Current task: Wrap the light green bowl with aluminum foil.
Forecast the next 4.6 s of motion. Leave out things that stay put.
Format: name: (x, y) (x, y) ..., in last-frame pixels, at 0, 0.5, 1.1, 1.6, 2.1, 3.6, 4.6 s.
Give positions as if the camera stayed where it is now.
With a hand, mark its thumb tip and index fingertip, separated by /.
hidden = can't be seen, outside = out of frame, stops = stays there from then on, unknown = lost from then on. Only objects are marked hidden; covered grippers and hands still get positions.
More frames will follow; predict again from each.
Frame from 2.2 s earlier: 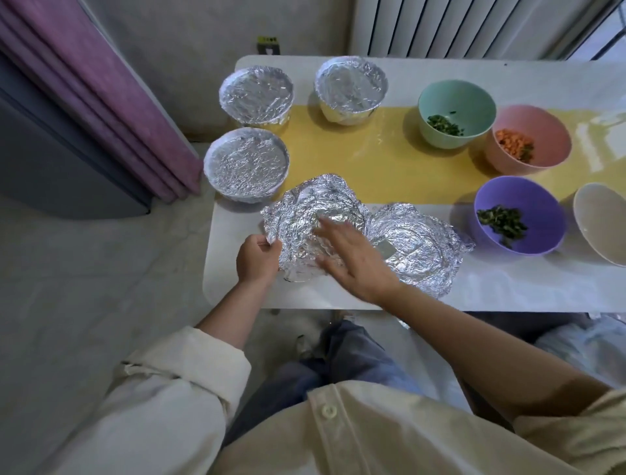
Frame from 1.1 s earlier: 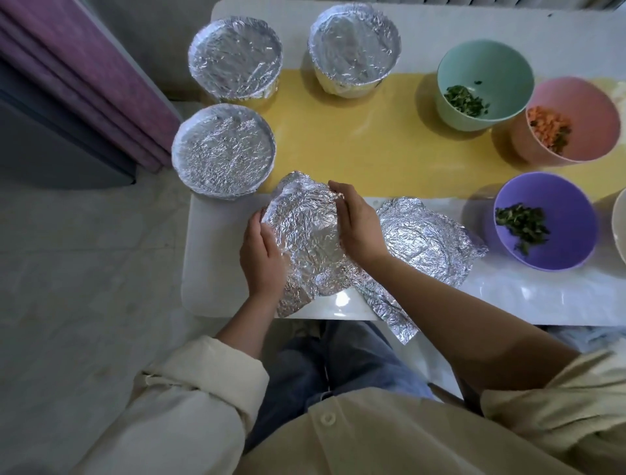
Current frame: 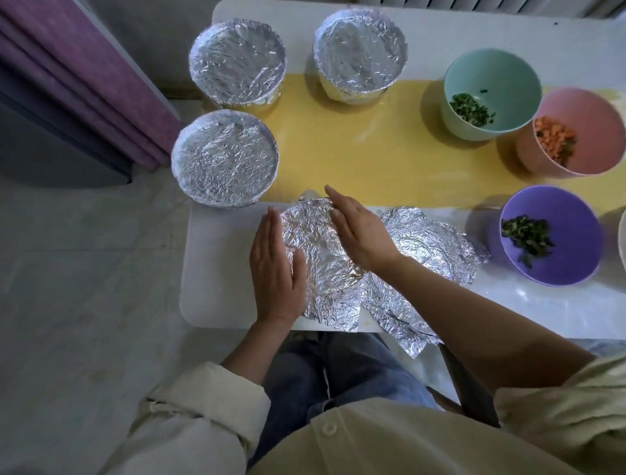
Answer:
bowl covered with crinkled aluminum foil: (318, 255) (317, 255) (306, 264) (312, 262) (314, 264) (304, 276) (297, 273)
left hand: (294, 245)/(274, 214) (267, 242)/(280, 233) (295, 254)/(293, 214) (295, 240)/(291, 207) (262, 232)/(267, 219) (258, 250)/(270, 233) (267, 261)/(259, 233)
right hand: (331, 209)/(329, 186) (346, 196)/(340, 201) (311, 256)/(325, 211) (326, 249)/(347, 219) (362, 230)/(356, 217) (343, 239)/(328, 248) (310, 272)/(323, 237)

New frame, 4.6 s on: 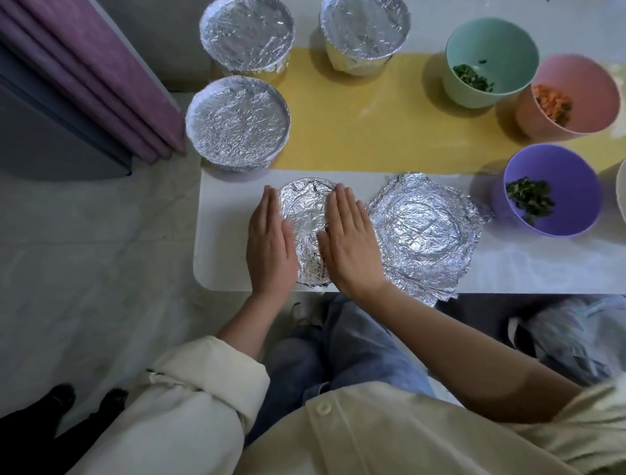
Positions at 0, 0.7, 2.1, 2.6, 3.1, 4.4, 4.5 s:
bowl covered with crinkled aluminum foil: (311, 231) (317, 232) (315, 202) (316, 207) (319, 202) stops
left hand: (283, 220)/(273, 194) (266, 211)/(273, 211) (263, 225)/(267, 237) (288, 241)/(299, 268) (295, 234)/(297, 257) (288, 238)/(288, 256) (290, 241)/(288, 255)
right hand: (325, 230)/(336, 196) (348, 197)/(340, 196) (301, 264)/(306, 245) (311, 255)/(322, 258) (312, 254)/(321, 256) (316, 257)/(321, 262) (315, 252)/(323, 262)

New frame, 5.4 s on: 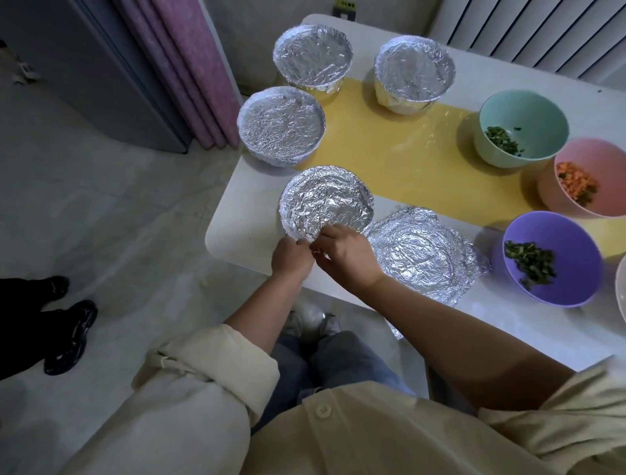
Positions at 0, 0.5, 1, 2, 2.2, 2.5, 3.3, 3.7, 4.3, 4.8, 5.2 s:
left hand: (305, 241)/(306, 252) (302, 236)/(308, 253) (289, 231)/(292, 248) (293, 228)/(287, 229) (298, 232)/(288, 230) (300, 233)/(293, 228) (298, 225)/(291, 234) (303, 237)/(303, 242) (300, 232)/(303, 248) (294, 230)/(293, 245) (300, 239)/(308, 252)
right hand: (319, 253)/(319, 255) (318, 256)/(316, 251) (326, 259)/(329, 244) (311, 250)/(315, 251) (310, 249)/(310, 249) (307, 247)/(307, 247) (317, 246)/(318, 249) (313, 243)/(312, 250) (312, 246)/(315, 251) (320, 265)/(323, 251) (318, 247)/(322, 253)

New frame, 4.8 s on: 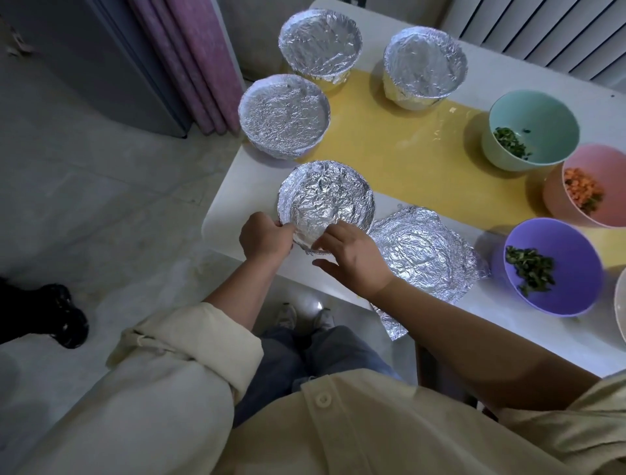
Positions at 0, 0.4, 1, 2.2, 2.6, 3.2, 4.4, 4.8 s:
left hand: (293, 226)/(291, 240) (299, 235)/(306, 249) (302, 238)/(306, 242) (291, 235)/(299, 249) (304, 233)/(302, 254) (293, 238)/(301, 255) (299, 240)/(303, 249) (296, 240)/(294, 248)
right hand: (318, 263)/(322, 248) (317, 244)/(321, 251) (323, 255)/(324, 247) (322, 261)/(327, 246) (314, 250)/(322, 254) (325, 247)/(329, 252) (314, 249)/(317, 254) (311, 263)/(319, 246)

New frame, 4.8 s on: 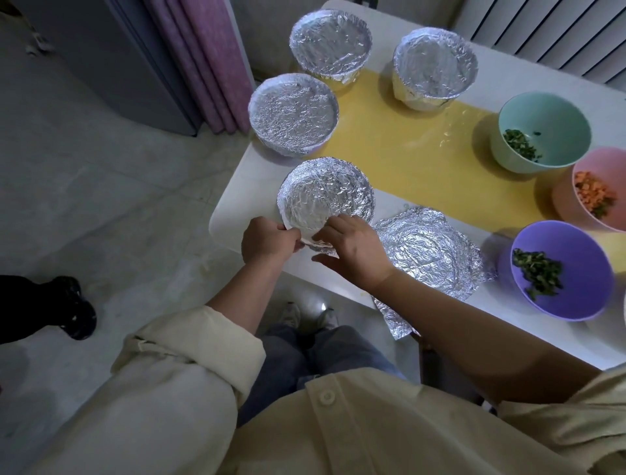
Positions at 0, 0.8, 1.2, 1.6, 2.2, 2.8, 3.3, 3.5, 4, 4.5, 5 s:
left hand: (301, 236)/(299, 244) (297, 232)/(301, 241) (296, 238)/(301, 241) (288, 227)/(294, 236) (297, 236)/(304, 246) (294, 232)/(302, 248) (284, 224)/(292, 247) (293, 222)/(297, 251) (299, 236)/(304, 252) (297, 242)/(306, 252) (297, 236)/(302, 247)
right hand: (316, 259)/(324, 243) (314, 240)/(319, 248) (313, 238)/(320, 247) (313, 253)/(317, 244) (316, 238)/(322, 248) (311, 240)/(319, 249) (326, 253)/(330, 246) (324, 245)/(327, 251) (320, 249)/(327, 255) (319, 248)/(322, 255) (310, 250)/(314, 251)

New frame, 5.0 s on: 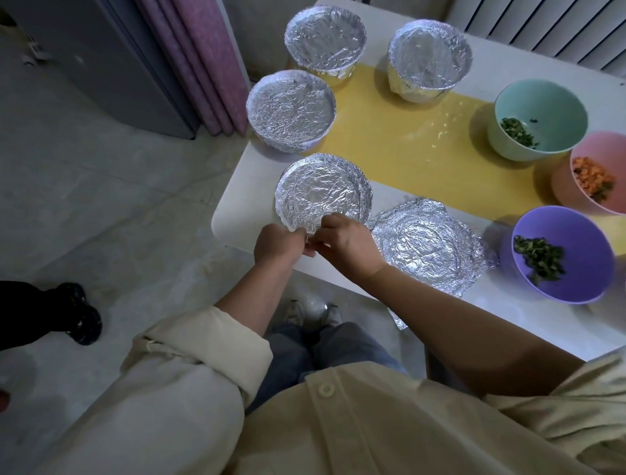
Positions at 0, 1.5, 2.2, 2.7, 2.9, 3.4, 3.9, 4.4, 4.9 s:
left hand: (299, 230)/(304, 242) (298, 235)/(304, 243) (304, 235)/(306, 246) (299, 241)/(303, 249) (297, 237)/(303, 246) (290, 233)/(292, 241) stops
right hand: (313, 243)/(316, 244) (310, 247)/(313, 251) (320, 244)/(325, 252) (318, 248)/(320, 251) (316, 247)/(320, 249) (315, 257)/(319, 243) (307, 245)/(308, 245) (306, 245)/(304, 245) (304, 254)/(305, 239)

